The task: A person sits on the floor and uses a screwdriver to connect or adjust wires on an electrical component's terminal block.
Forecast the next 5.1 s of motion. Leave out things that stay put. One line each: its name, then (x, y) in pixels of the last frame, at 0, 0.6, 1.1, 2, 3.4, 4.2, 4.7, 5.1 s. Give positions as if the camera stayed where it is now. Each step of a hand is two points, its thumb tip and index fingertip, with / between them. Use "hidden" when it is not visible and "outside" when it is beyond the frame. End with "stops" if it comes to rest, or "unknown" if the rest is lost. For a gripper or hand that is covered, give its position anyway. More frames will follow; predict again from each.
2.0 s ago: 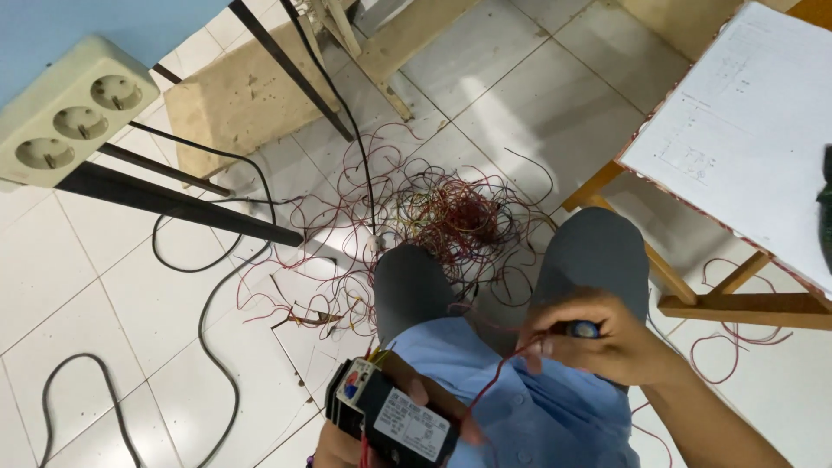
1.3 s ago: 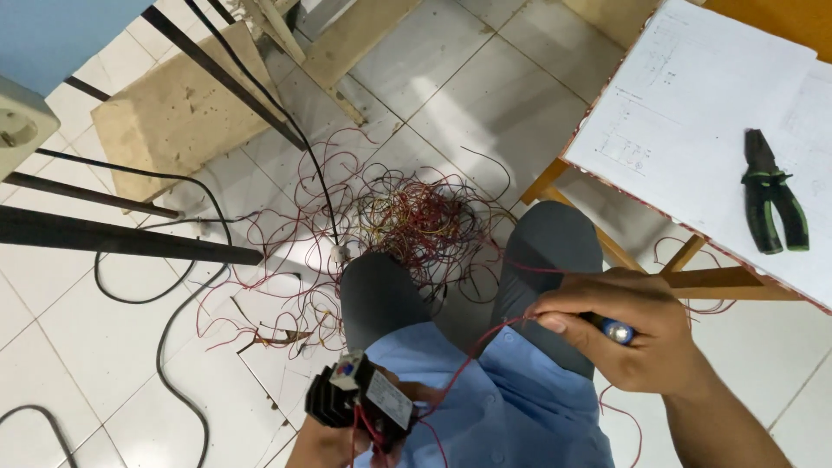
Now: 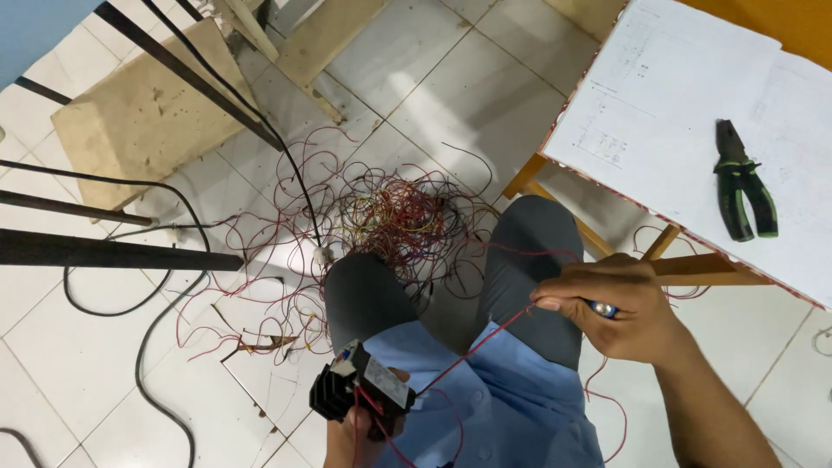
black relay with terminal block: (363, 386) (374, 370) (353, 357) (351, 296) (421, 369) (467, 392) (466, 384) (465, 378)
lime-green screwdriver: (601, 308) (557, 334) (596, 296) (515, 351) hidden (510, 320) (494, 291) (491, 287)
red lead wire: (501, 328) (483, 325) (492, 321) (420, 316) (475, 393) (516, 425) (515, 415) (511, 410)
left hand: (355, 407)/(399, 372) (362, 380)/(401, 359) (346, 368)/(388, 354) (389, 305)/(366, 336) (459, 402)/(465, 361) (498, 427)/(496, 409) (499, 417)/(472, 433) (490, 402)/(459, 415)
right hand: (546, 301)/(537, 292) (526, 309)/(518, 307) (546, 291)/(537, 288) (461, 329)/(450, 319) unknown

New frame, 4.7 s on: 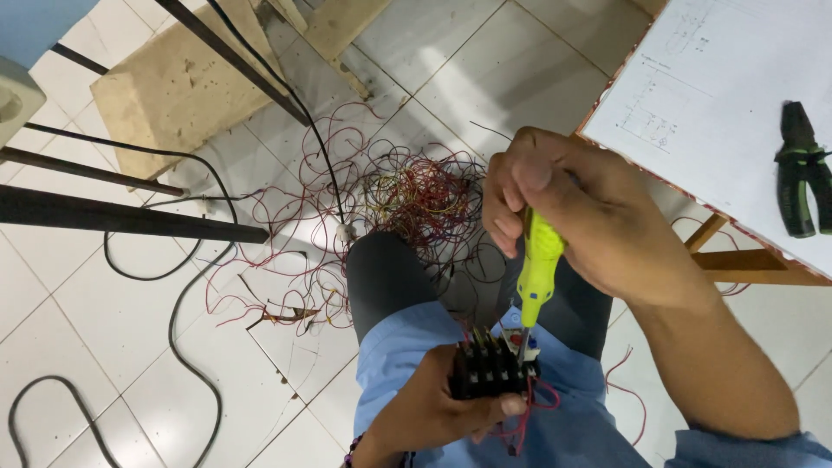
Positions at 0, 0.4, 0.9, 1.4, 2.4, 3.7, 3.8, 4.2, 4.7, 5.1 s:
black relay with terminal block: (493, 365) (492, 359) (488, 348) (508, 360) (500, 349) (502, 348) (504, 349) (505, 355) stops
lime-green screwdriver: (537, 270) (538, 264) (549, 259) (542, 274) (557, 249) (570, 257) (569, 264) (571, 273) (578, 263) (577, 274)
red lead wire: (542, 400) (539, 395) (534, 374) (553, 389) (544, 381) (543, 380) (546, 382) (546, 390) stops
left hand: (526, 401)/(496, 415) (518, 385)/(483, 396) (522, 371)/(505, 368) (539, 387)/(486, 394) (524, 371)/(515, 369) (533, 373)/(514, 376) (534, 377)/(505, 385) (529, 382)/(500, 383) (527, 383)/(505, 382) (529, 384)/(499, 390)
right hand: (517, 171)/(518, 211) (552, 192)/(519, 206) (553, 172)/(544, 198) (531, 174)/(537, 217) (550, 229)/(531, 184) (540, 232)/(563, 217) (551, 235)/(565, 236) (570, 244)/(571, 251) (564, 245)/(539, 220) (552, 252)/(567, 236)

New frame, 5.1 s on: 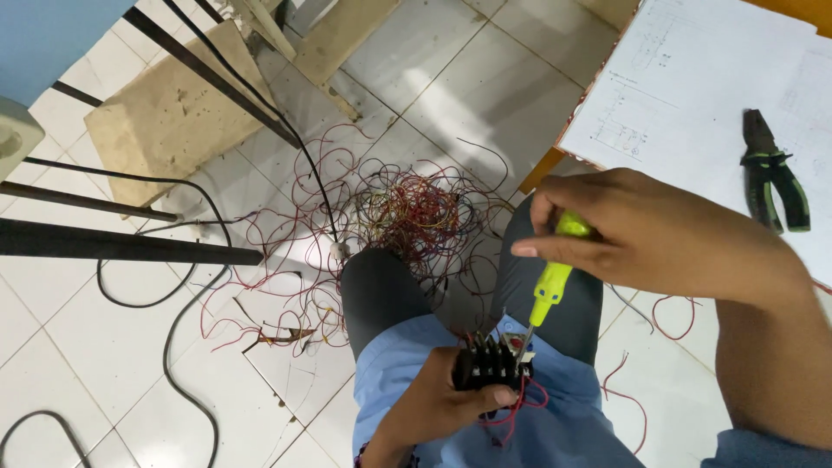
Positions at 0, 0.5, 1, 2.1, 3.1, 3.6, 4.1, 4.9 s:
black relay with terminal block: (493, 364) (492, 359) (497, 358) (492, 364) (475, 349) (469, 338) (447, 331) (438, 323)
lime-green screwdriver: (553, 279) (547, 274) (546, 270) (528, 265) (517, 319) (511, 303) (540, 311) (538, 314)
red lead wire: (532, 396) (530, 393) (533, 393) (526, 399) (510, 370) (500, 361) (484, 340) (482, 325)
left hand: (517, 390)/(488, 397) (512, 380)/(496, 383) (516, 377)/(488, 389) (506, 374)/(502, 384) (492, 338)/(500, 357) (484, 323)/(481, 348) (443, 319)/(456, 329) (440, 318)/(464, 317)
right hand: (528, 259)/(542, 244) (550, 262)/(531, 253) (533, 249)/(529, 249) (544, 246)/(509, 209) (503, 341)/(504, 326) (493, 314)/(499, 310) (498, 327)/(490, 323) (497, 318)/(496, 320)

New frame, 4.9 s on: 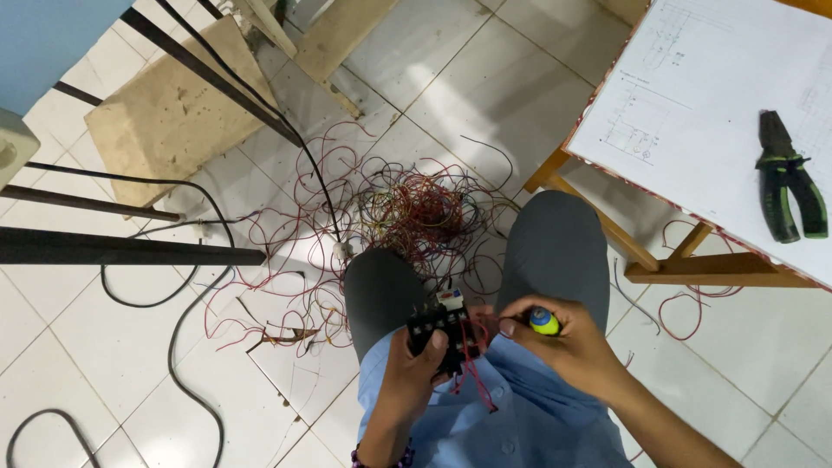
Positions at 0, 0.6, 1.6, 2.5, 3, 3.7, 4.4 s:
black relay with terminal block: (442, 330) (445, 332) (453, 334) (453, 337) (454, 337) (455, 339) (459, 342)
lime-green screwdriver: (543, 321) (578, 346) (532, 386) (527, 390) (525, 395) (535, 381) (533, 377)
red lead wire: (486, 331) (495, 333) (489, 336) (488, 338) (491, 341) (489, 357) (493, 355)
left hand: (444, 326)/(468, 323) (457, 332)/(478, 316) (477, 348)/(489, 317) (475, 351)/(467, 374) (477, 352)/(469, 375) (479, 357)/(475, 349) (488, 368)/(477, 328)
right hand: (502, 325)/(500, 327) (526, 337)/(524, 327) (485, 356)/(496, 341) (485, 355)/(492, 343) (485, 361)/(489, 345) (487, 358)/(490, 341) (488, 352)/(490, 345)

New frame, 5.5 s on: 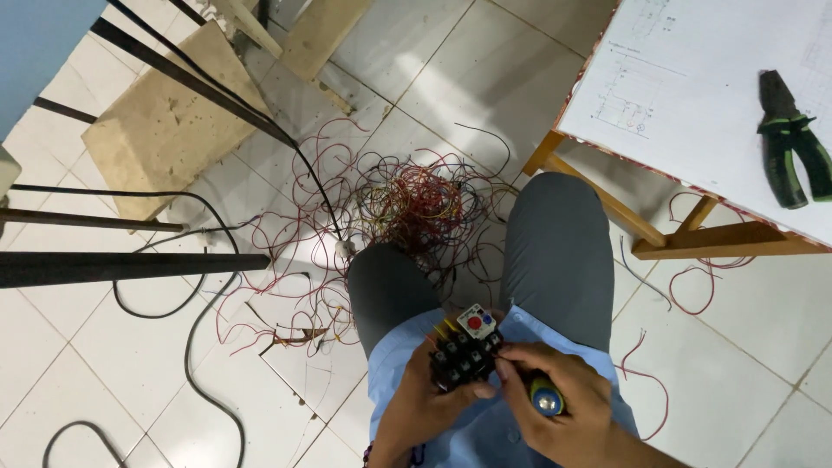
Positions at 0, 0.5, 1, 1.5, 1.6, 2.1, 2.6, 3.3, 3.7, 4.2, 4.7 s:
black relay with terminal block: (465, 348) (476, 360) (465, 359) (474, 364) (473, 362) (463, 363) (484, 381) (486, 386) (485, 385) stops
lime-green screwdriver: (546, 396) (553, 408) (555, 416) (555, 413) (557, 407) (655, 343) (602, 308) (532, 297) (526, 287) (527, 286) (528, 281)
red lead wire: (501, 354) (510, 359) (508, 358) (514, 365) (511, 365) (511, 381) (532, 410) (530, 422) stops
left hand: (495, 383)/(486, 318) (502, 404)/(489, 319) (497, 405)/(485, 315) (504, 394)/(492, 328) (503, 388)/(493, 328) (501, 391)/(490, 342) (520, 416)/(510, 369) (515, 416)/(504, 397) (512, 418)/(509, 393) (511, 409)/(503, 397) (510, 409)/(513, 388)
right hand: (500, 362)/(505, 349) (509, 371)/(517, 361) (497, 382)/(506, 365) (502, 381)/(512, 371) (505, 379)/(512, 369) (672, 357)/(662, 303) (610, 304)/(629, 250) (568, 283)/(518, 239) (566, 255)/(513, 232) (564, 260)/(513, 240) (562, 256)/(513, 232)

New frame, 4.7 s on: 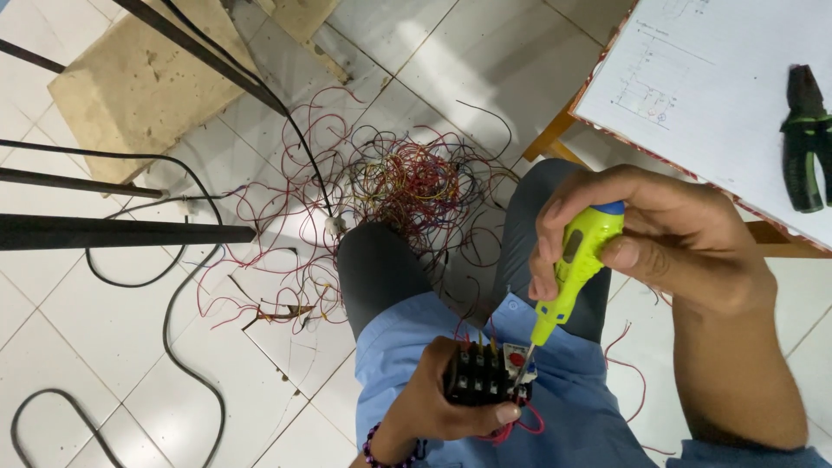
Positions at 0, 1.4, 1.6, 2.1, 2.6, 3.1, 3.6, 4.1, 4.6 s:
lime-green screwdriver: (567, 279) (571, 292) (567, 301) (560, 287) (574, 293) (605, 340) (602, 356) (602, 364) (602, 351)
red lead wire: (532, 420) (525, 418) (528, 415) (530, 411) (525, 407) (537, 403) (537, 415) stops
left hand: (520, 408)/(520, 384) (516, 404)/(509, 389) (517, 401)/(503, 391) (519, 397)/(499, 387) (513, 392)/(514, 369) (528, 406)/(525, 372) (526, 414)/(520, 380) (525, 414)/(519, 385) (529, 407)/(525, 386)
right hand: (609, 254)/(553, 223) (599, 287)/(563, 248) (577, 309)/(546, 243) (575, 288)/(558, 222) (590, 282)/(567, 252) (663, 365)/(582, 310) (643, 390)/(610, 352) (623, 385)/(583, 327) (642, 354)/(585, 306)

